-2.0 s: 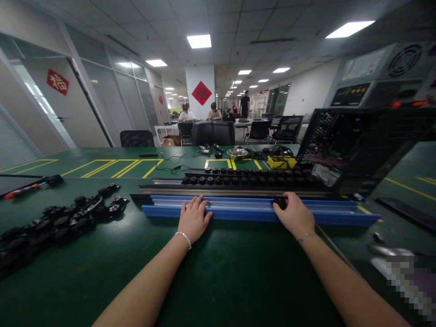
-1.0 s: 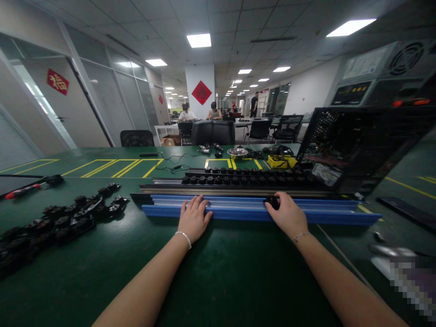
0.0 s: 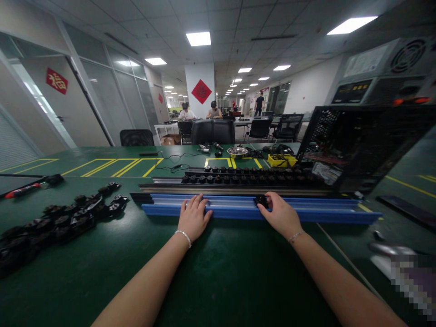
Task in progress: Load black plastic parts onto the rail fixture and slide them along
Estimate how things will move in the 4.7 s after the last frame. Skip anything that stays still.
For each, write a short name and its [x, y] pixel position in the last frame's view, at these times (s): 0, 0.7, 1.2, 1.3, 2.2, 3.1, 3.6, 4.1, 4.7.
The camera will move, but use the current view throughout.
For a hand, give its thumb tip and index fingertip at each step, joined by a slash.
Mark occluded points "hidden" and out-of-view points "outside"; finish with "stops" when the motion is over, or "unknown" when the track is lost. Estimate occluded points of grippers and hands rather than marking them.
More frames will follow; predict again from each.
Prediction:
small black plastic part: [262, 201] [252, 202] [247, 201] [246, 201] [242, 201] [233, 201] [229, 200] [224, 200] [221, 200]
left hand: [210, 211]/[209, 201] [210, 211]/[209, 201] [210, 211]/[209, 201] [210, 211]/[209, 201] [211, 211]/[208, 201] [210, 211]/[208, 199] [211, 211]/[208, 197] [214, 221]/[219, 201] [225, 223]/[229, 201]
right hand: [261, 205]/[264, 197] [257, 209]/[255, 199] [255, 213]/[252, 200] [255, 213]/[251, 200] [250, 217]/[248, 203] [245, 221]/[241, 203] [238, 219]/[236, 202] [232, 217]/[230, 202] [235, 220]/[231, 203]

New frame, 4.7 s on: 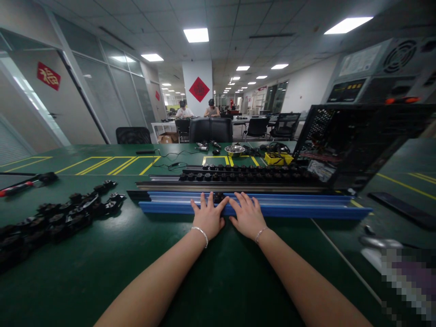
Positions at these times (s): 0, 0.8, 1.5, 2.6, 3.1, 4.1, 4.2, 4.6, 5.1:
small black plastic part: [218, 197] [213, 197] [204, 197] [195, 197] [189, 197] [179, 196] [178, 196] [173, 196] [168, 196]
left hand: [222, 220]/[226, 198] [217, 215]/[221, 198] [208, 214]/[211, 198] [202, 213]/[202, 198] [196, 213]/[197, 198] unknown

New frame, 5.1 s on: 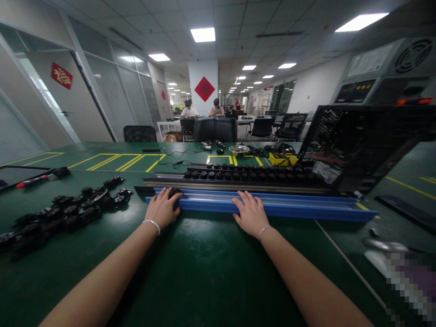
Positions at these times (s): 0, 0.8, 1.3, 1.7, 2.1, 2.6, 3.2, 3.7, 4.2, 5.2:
small black plastic part: [174, 193] [164, 192] [158, 192] [154, 191] [149, 191] [115, 202] hidden hidden hidden hidden
long black rail loaded with parts: [244, 176] [244, 176] [244, 176] [244, 176] [244, 176] [244, 176] [244, 176] [244, 176] [239, 176] [228, 166]
left hand: [178, 207]/[181, 194] [170, 207]/[170, 193] [164, 205]/[164, 193] [161, 205]/[161, 193] [157, 205]/[156, 192] [125, 213]/[121, 206] [173, 179]/[173, 178] [184, 172]/[179, 176] [186, 178]/[181, 182] [180, 166]/[173, 162]

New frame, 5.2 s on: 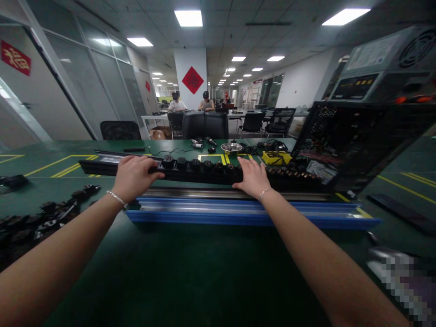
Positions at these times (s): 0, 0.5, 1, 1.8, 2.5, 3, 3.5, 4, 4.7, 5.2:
long black rail loaded with parts: [221, 172] [221, 173] [228, 213] [232, 218] [236, 210] [237, 215] stops
long blue rail: [249, 213] [249, 213] [249, 213] [240, 201] stops
small black plastic part with shiny top: [168, 163] [168, 163] [168, 163] [168, 163] [168, 163] [168, 163] [168, 163] [168, 163] [182, 211] [179, 211]
left hand: [164, 174]/[156, 169] [159, 178]/[150, 176] [139, 215]/[130, 209] [164, 219]/[158, 216] [177, 215]/[171, 213] [177, 220]/[172, 217] [176, 220]/[175, 215] [186, 225]/[189, 207] [184, 226]/[192, 206] [182, 226]/[189, 208]
right hand: [234, 185]/[238, 158] [237, 185]/[234, 164] [250, 224]/[241, 188] [251, 228]/[240, 198] [251, 219]/[243, 195] [251, 226]/[243, 202] [234, 214]/[234, 203] [235, 213]/[235, 201] [230, 217]/[232, 202] [230, 218]/[233, 203]

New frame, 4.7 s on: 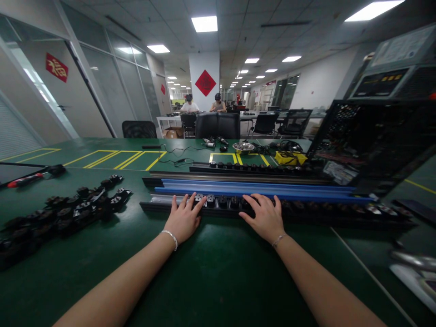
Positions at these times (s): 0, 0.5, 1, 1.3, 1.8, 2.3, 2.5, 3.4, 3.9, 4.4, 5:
small black plastic part with shiny top: [199, 200] [196, 199] [194, 199] [190, 199] [187, 199] [184, 199] [183, 199] [176, 198] [172, 197] [168, 197] [162, 197]
left hand: [198, 216]/[206, 198] [196, 216]/[203, 200] [194, 215]/[200, 200] [194, 215]/[195, 200] [197, 214]/[196, 198] [194, 209]/[190, 198] [193, 208]/[190, 198] [186, 204]/[184, 195] [183, 202]/[180, 194] [177, 199]/[173, 194] [173, 197]/[169, 194]

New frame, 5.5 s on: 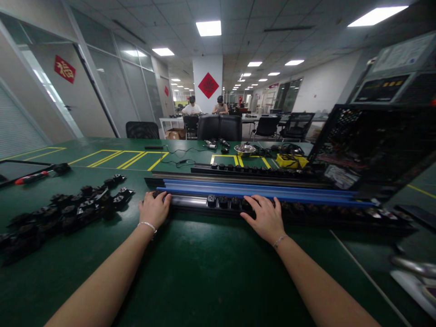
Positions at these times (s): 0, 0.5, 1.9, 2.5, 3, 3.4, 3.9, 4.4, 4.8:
small black plastic part with shiny top: [159, 195] [154, 195] [130, 199] [118, 207] stops
left hand: [168, 196]/[165, 193] [165, 194]/[162, 193] [140, 193]/[140, 198] [142, 191]/[137, 190] [210, 224]/[215, 205] [211, 223]/[217, 203] [207, 220]/[213, 204] [205, 219]/[209, 204] [202, 216]/[208, 204]

